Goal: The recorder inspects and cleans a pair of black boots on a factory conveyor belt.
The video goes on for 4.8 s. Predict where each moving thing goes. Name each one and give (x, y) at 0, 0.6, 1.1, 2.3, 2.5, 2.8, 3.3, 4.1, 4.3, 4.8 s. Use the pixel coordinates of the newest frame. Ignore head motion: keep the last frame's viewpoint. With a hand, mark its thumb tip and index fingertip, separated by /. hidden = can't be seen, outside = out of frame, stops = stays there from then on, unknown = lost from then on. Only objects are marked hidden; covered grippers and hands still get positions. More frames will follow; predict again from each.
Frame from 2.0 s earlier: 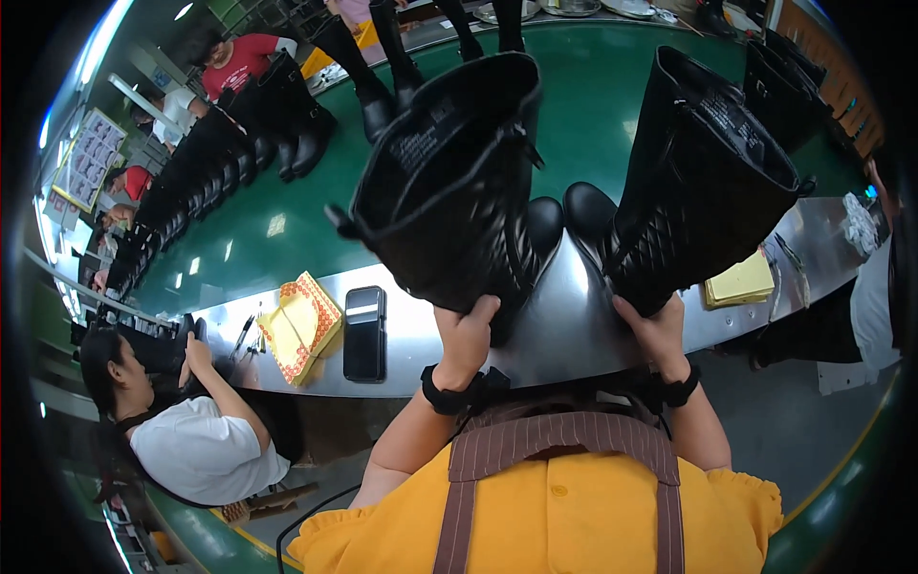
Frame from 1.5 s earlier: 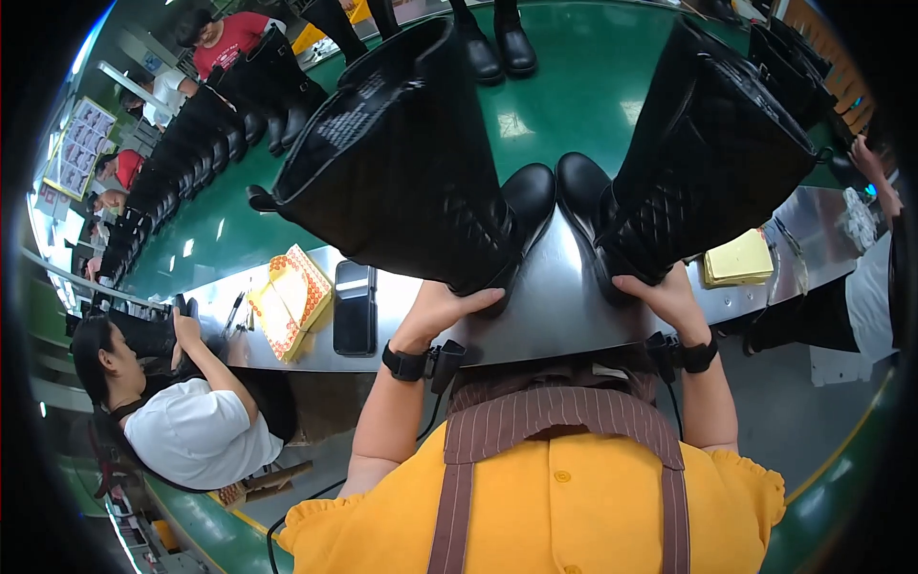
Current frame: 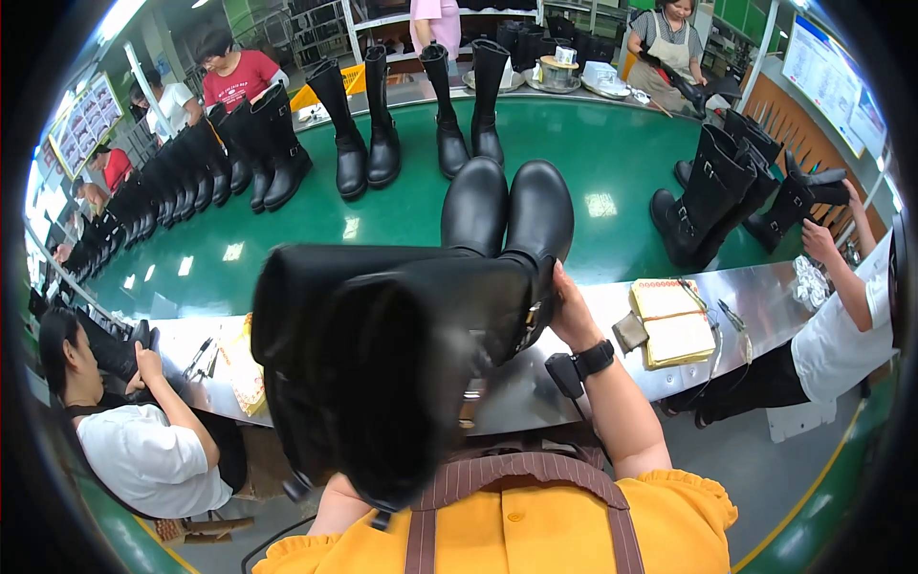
black quilted tall boot: (323, 294) (538, 315) (427, 186) (436, 180) (435, 180) (433, 183) (428, 190) (485, 224) stops
black quilted tall boot: (445, 337) (631, 295) (509, 170) (517, 164) (518, 159) (522, 162) (514, 183) (574, 259) stops
left hand: (501, 379)/(505, 320) (442, 265)/(475, 259) (405, 262)/(435, 250) (411, 267)/(418, 255) (411, 268)/(416, 255) (412, 267)/(408, 256) (407, 267)/(436, 255) (454, 282)/(496, 289) stops
right hand: (556, 261)/(527, 259) (558, 262)/(530, 257) (561, 259)/(537, 254) (561, 264)/(544, 257) (563, 263)/(546, 255) (561, 265)/(553, 255) (565, 270)/(541, 265) (646, 319)/(657, 307) (646, 344)/(660, 322) (657, 323)/(661, 316)

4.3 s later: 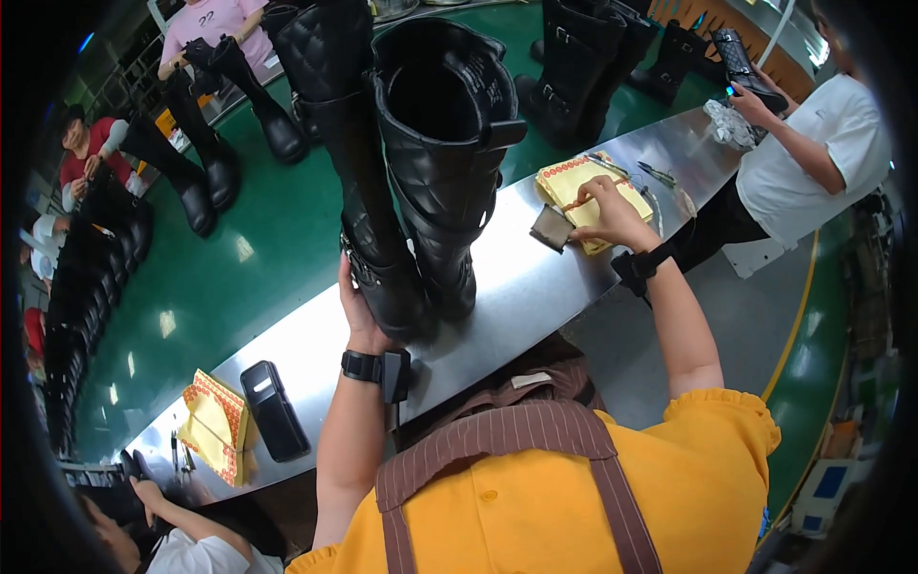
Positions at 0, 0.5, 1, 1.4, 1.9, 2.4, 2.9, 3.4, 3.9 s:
black quilted tall boot: (354, 179) (355, 182) (361, 177) (367, 174) (376, 182) (394, 174) (399, 172) (453, 207) (255, 88)
black quilted tall boot: (445, 179) (445, 179) (445, 179) (445, 179) (445, 179) (445, 179) (445, 179) (468, 63) (394, 69)
small red sticker: hidden hidden hidden hidden hidden outside outside (615, 121) hidden
left hand: (345, 256)/(393, 242) (345, 255)/(392, 238) (345, 254)/(394, 237) (346, 255)/(395, 236) (346, 254)/(395, 236) (352, 250)/(401, 230) (351, 251)/(402, 228) (375, 249)/(411, 238) (338, 252)/(367, 240)
right hand: (578, 232)/(585, 204) (582, 207)/(583, 198) (580, 205)/(583, 199) (580, 204)/(581, 200) (573, 205)/(581, 199) outside (390, 96)/outside (516, 248)/(490, 120) outside

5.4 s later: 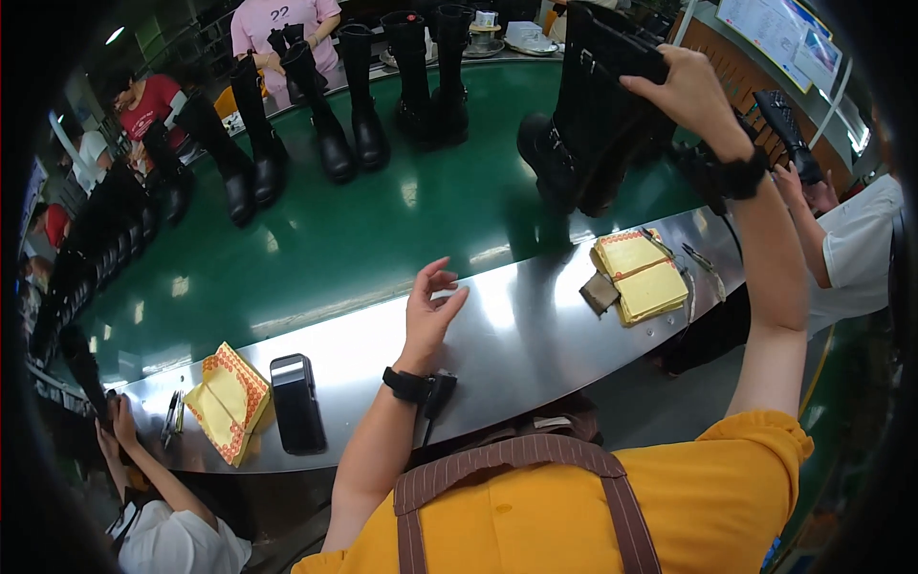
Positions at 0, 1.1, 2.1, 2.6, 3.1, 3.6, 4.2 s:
black quilted tall boot: (585, 115) (352, 282) (340, 282) (365, 290) (365, 307) (373, 288) (348, 278)
black quilted tall boot: (631, 143) (597, 220) (586, 229) stops
left hand: (466, 290)/(442, 256) (429, 365)/(406, 341) (420, 361)/(398, 342) (350, 302)/(287, 255) (340, 273)/(285, 215) (345, 265)/(235, 242) (435, 358)/(389, 332)
right hand: (629, 79)/(659, 69) (564, 331)/(588, 321) (407, 268)/(410, 310) (400, 299)/(399, 329) (406, 302)/(404, 329) (424, 305)/(421, 331) (492, 316)/(473, 314)

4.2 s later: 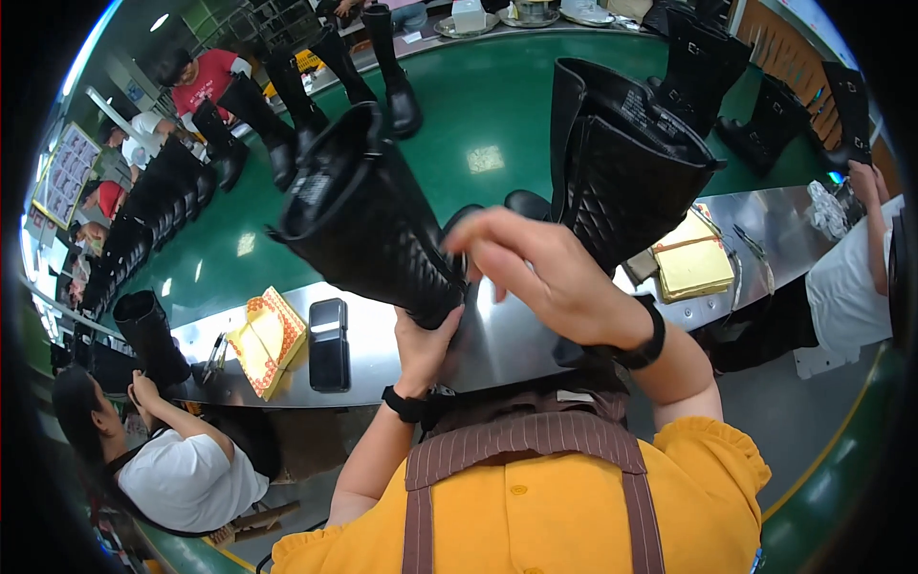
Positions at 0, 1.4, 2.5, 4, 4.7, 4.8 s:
black quilted tall boot: (387, 230) (388, 232) (384, 274) (369, 241) (349, 263) (349, 263)
black quilted tall boot: (617, 172) (621, 183) (612, 224) (651, 276) (615, 199) (605, 194)
left hand: (461, 311)/(419, 282) (516, 191)/(517, 181) (451, 298)/(472, 278) (430, 312)/(411, 301) (485, 237)/(525, 234) (482, 232)/(522, 229)
right hand: (476, 251)/(466, 252) (571, 286)/(577, 265) (581, 275)/(557, 267) (569, 248)/(562, 238) (645, 246)/(645, 250) (663, 245)/(663, 251)

